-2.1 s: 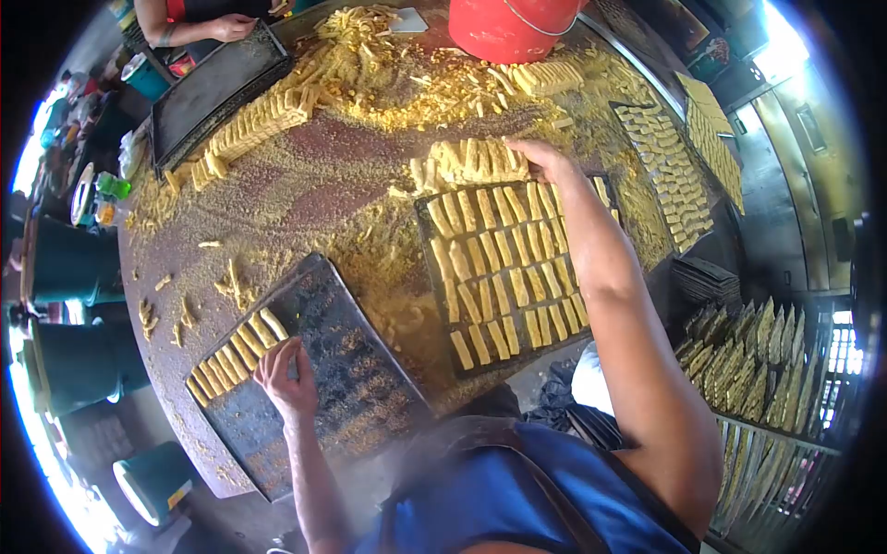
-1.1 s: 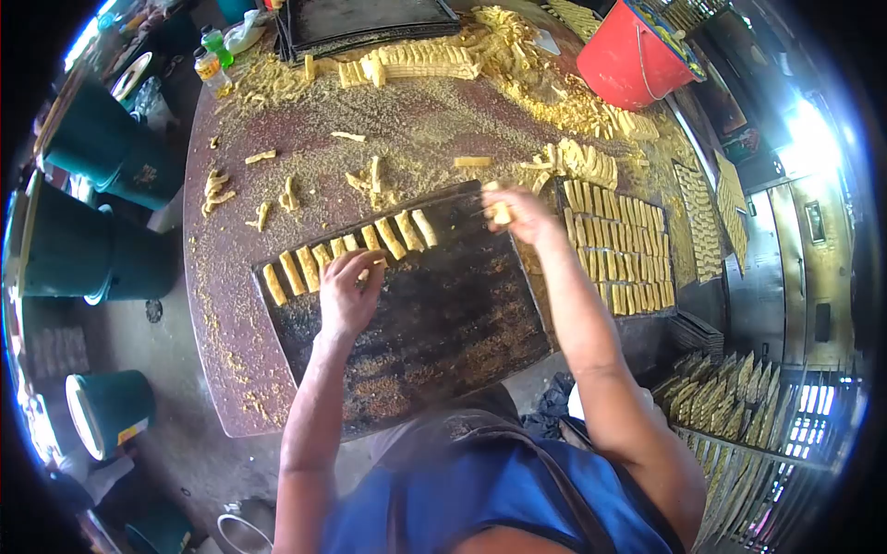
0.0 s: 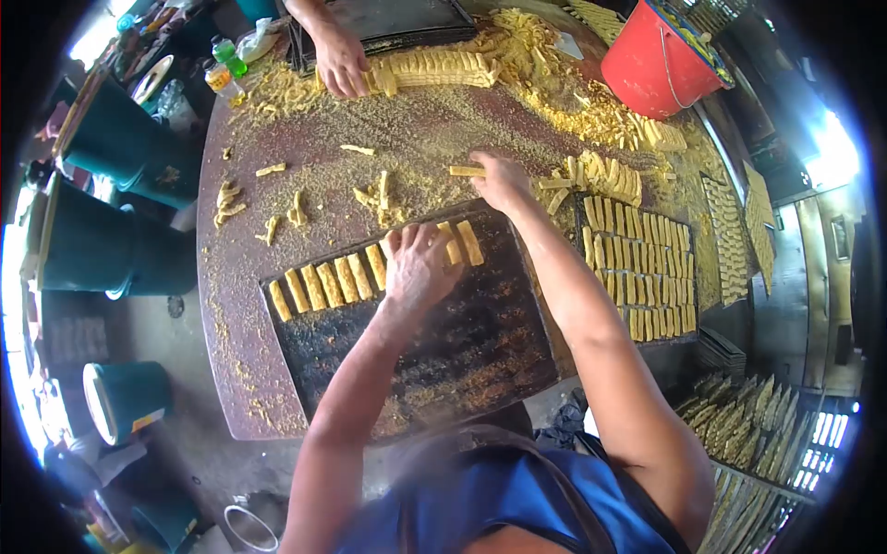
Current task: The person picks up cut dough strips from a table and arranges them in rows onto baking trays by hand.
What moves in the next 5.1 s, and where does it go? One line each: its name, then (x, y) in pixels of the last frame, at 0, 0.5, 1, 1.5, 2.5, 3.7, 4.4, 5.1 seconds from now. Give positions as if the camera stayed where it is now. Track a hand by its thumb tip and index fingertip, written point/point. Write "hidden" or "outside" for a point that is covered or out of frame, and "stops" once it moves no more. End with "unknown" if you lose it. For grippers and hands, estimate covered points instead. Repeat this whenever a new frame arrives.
single dough strip: (467, 172) (500, 183) (534, 196) hidden hidden hidden hidden hidden
bunch of dough strips: (626, 184) (626, 184) (626, 184) (626, 184) (631, 184) (312, 339) (336, 329) (352, 329)
left hand: (457, 263)/(449, 232) (474, 262)/(464, 229) (500, 255)/(494, 228) (500, 252)/(492, 227) (617, 204)/(616, 176) (300, 382)/(285, 353) (328, 369)/(317, 343) (354, 359)/(345, 333)
right hand: (473, 178)/(476, 170) (509, 219)/(507, 210) (529, 209)/(529, 193) (545, 206)/(542, 203) (637, 176)/(635, 181) (325, 331)/(328, 306) (338, 329)/(346, 310) (359, 319)/(371, 313)

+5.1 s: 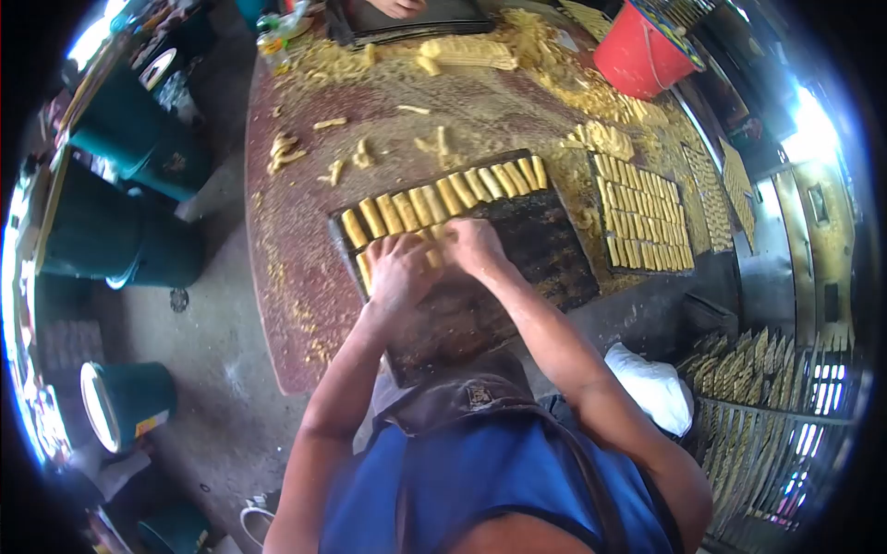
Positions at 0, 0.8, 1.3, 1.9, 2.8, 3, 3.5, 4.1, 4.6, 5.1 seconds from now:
bunch of dough strips: (423, 255) (388, 265) stops
bunch of dough strips: hidden (609, 149) (628, 145) (460, 223) (491, 222) (505, 221) (461, 238) stops
bunch of dough strips: hidden hidden hidden hidden hidden hidden (609, 138) (604, 125) (611, 154) (536, 209)
left hand: (438, 271)/(431, 245) (494, 240)/(492, 229) (439, 273)/(434, 266) (458, 264)/(454, 242) (509, 247)/(501, 220) (524, 234)/(514, 213) (563, 184)/(564, 167) (620, 149)/(605, 125) (528, 167)/(522, 155) (543, 233)/(536, 210)
right hand: (438, 237)/(446, 234) (609, 128)/(608, 137) (640, 130)/(627, 132) (462, 231)/(469, 216) (509, 213)/(515, 209) (517, 208)/(518, 206) (626, 150)/(628, 153) (606, 121)/(606, 128) (604, 144)/(598, 138) (535, 206)/(540, 189)

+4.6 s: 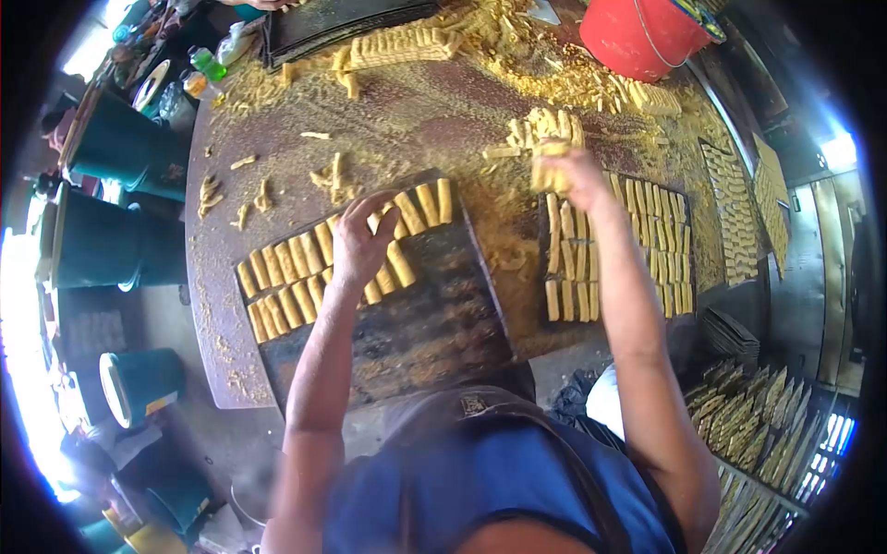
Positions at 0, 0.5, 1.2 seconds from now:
bunch of dough strips: (550, 168) (422, 257) (448, 248)
left hand: (393, 210)/(389, 193) (422, 289)/(415, 261) (451, 276)/(444, 249)
right hand: (537, 155)/(536, 144) (429, 248)/(442, 224) (458, 236)/(461, 211)

